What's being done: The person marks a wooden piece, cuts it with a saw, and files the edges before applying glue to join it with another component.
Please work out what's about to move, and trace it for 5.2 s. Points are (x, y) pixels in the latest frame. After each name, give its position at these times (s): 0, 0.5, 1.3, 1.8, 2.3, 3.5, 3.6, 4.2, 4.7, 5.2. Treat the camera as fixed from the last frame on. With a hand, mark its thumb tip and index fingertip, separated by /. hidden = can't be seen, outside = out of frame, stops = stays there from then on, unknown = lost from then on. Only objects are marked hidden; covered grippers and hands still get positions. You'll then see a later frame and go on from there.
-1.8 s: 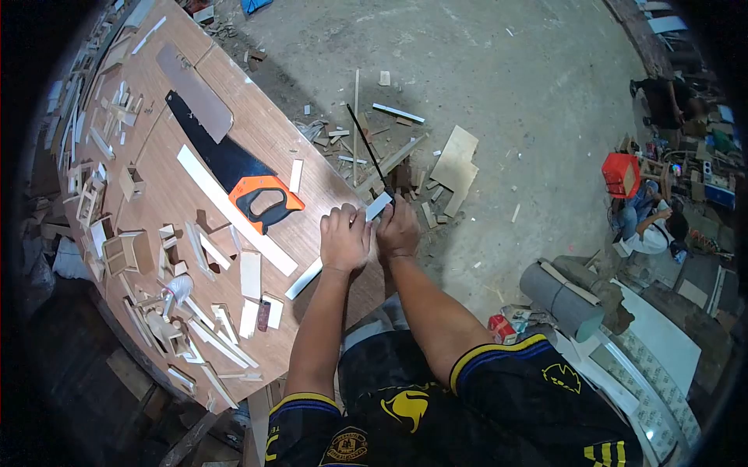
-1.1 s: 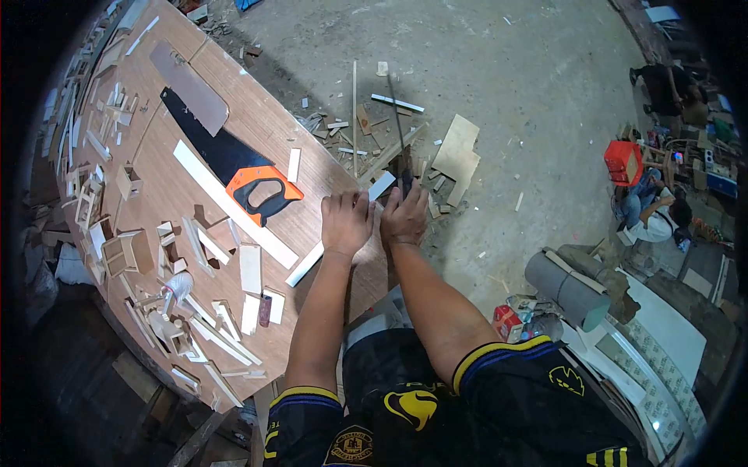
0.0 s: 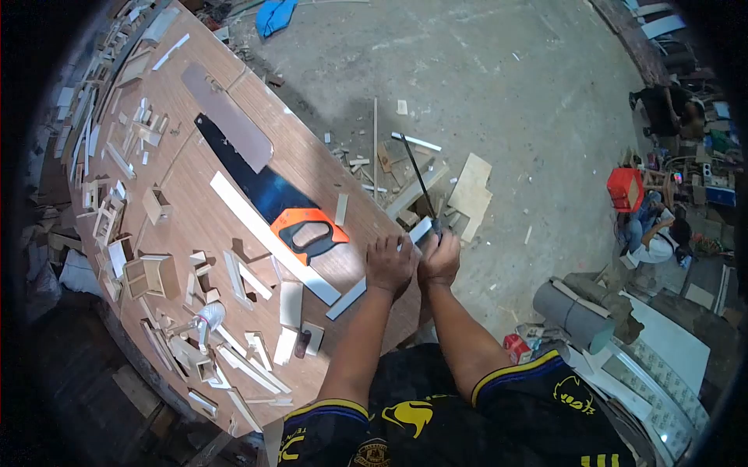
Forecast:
small thin-bladed saw with grey handle: (424, 191) (429, 191) (416, 213) (430, 265) (420, 265) (407, 243) (410, 243) (408, 242) (409, 241) (412, 248)
right hand: (434, 237)/(441, 233) (433, 235)/(439, 229) (440, 257)/(446, 238) (460, 287)/(448, 263) (445, 283)/(443, 268) (419, 253)/(419, 247) (423, 252)/(422, 247) (427, 253)/(423, 244) (425, 254)/(415, 239) (426, 261)/(426, 253)

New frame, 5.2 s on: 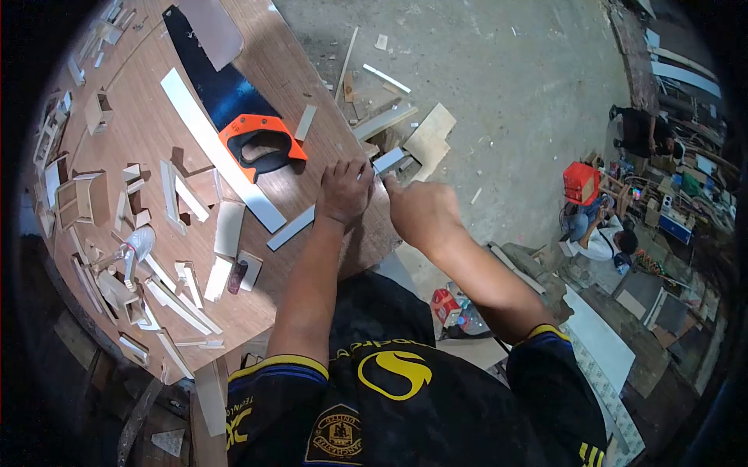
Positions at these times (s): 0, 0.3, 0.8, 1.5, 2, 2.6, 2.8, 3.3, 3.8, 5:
left hand: (367, 180)/(366, 167) (368, 179)/(367, 166) (366, 169)/(361, 151) (353, 146)/(344, 130) (349, 142)/(340, 127) (351, 142)/(342, 128) (351, 142)/(341, 126) (352, 144)/(342, 126) (351, 140)/(342, 127) (350, 138)/(342, 128)
right hand: (396, 194)/(394, 186) (401, 194)/(387, 175) (392, 194)/(384, 171) (384, 193)/(384, 176) (388, 194)/(384, 174) (386, 195)/(383, 176) (389, 192)/(384, 171) (385, 192)/(384, 178) (398, 204)/(395, 189) (399, 198)/(391, 175)

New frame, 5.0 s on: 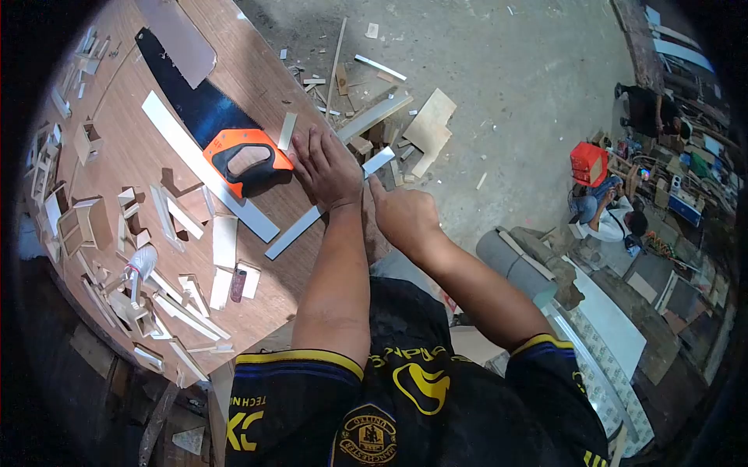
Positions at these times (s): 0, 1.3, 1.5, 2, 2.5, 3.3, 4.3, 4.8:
small thin-bladed saw with grey handle: (367, 179) (365, 177) (363, 177) (365, 176) (365, 174) (365, 182) (372, 195) (367, 193)
right hand: (388, 203)/(380, 177) (378, 205)/(370, 179) (378, 202)/(373, 177) (378, 191)/(374, 178) (378, 193)/(378, 184) (375, 207)/(368, 175) (363, 190)/(371, 196) (354, 200)/(358, 200)

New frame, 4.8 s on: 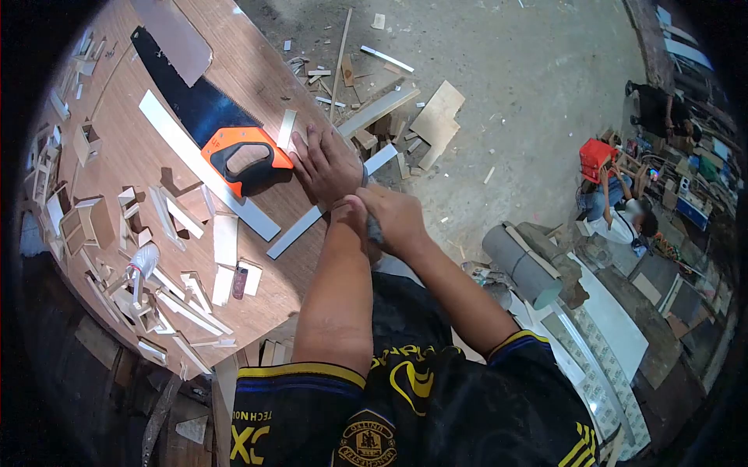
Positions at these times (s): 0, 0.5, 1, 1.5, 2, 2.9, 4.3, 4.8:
right hand: (355, 202)/(359, 201) (353, 213)/(368, 212) (366, 204)/(380, 207) (362, 212)/(374, 212) (370, 201)/(373, 204) (360, 215)/(363, 207) (371, 207)/(384, 212) (364, 198)/(368, 195)

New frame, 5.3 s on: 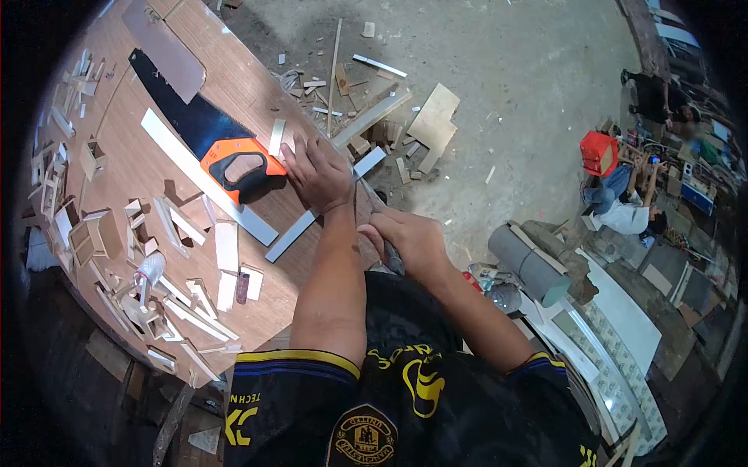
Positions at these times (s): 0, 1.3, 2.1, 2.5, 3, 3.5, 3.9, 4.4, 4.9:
white wooden strip: (320, 210) (320, 209) (332, 220) stops
small thin-bladed saw with grey handle: (374, 207) (371, 194) (373, 201) (373, 199) (368, 190) (380, 204) (385, 210) (377, 199) (383, 207)
left hand: (323, 149)/(314, 135) (324, 143)/(314, 134) (338, 163)/(324, 145) stops
right hand: (363, 233)/(379, 233) (369, 211)/(371, 206) (388, 217)/(386, 207) (385, 214)/(383, 206) (381, 205)/(380, 195) (405, 227)/(387, 203) (415, 237)/(395, 208) (406, 228)/(385, 200) (407, 230)/(398, 207)

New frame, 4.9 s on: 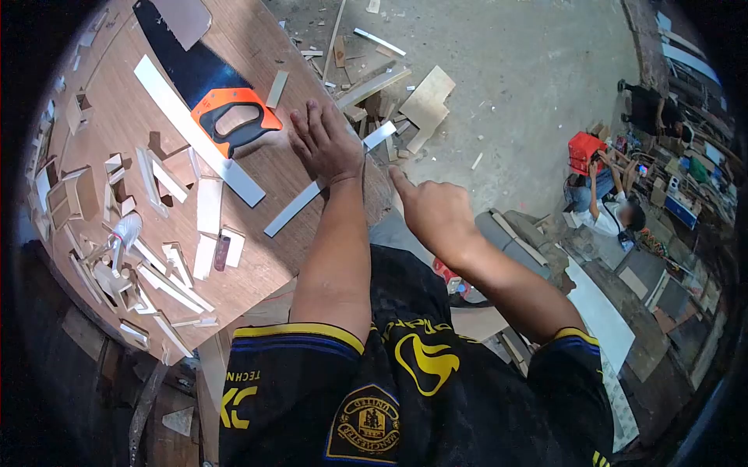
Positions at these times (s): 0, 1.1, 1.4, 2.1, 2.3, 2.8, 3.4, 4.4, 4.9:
white wooden strip: (325, 182) (339, 183) (366, 233) (353, 345) (333, 345) (278, 339) (208, 351) (200, 345) (213, 359)
small thin-bladed saw with grey handle: (385, 169) (389, 165) (433, 214) (402, 326) (394, 333) (338, 357) (204, 356) (191, 346) (209, 354)
left hand: (335, 119)/(328, 104) (361, 150)/(347, 128) (400, 214)/(384, 206) (374, 316)/(362, 312) (344, 318)/(333, 316) (274, 317)/(267, 311) (189, 334)/(192, 329) (186, 333)/(196, 324) (190, 345)/(200, 337)
right hand: (408, 194)/(399, 171) (400, 180)/(401, 160) (448, 241)/(444, 210) (442, 329)/(425, 315) (433, 335)/(416, 323) (387, 350)/(358, 351) (251, 362)/(225, 351) (226, 352)/(201, 341) (250, 357)/(216, 351)

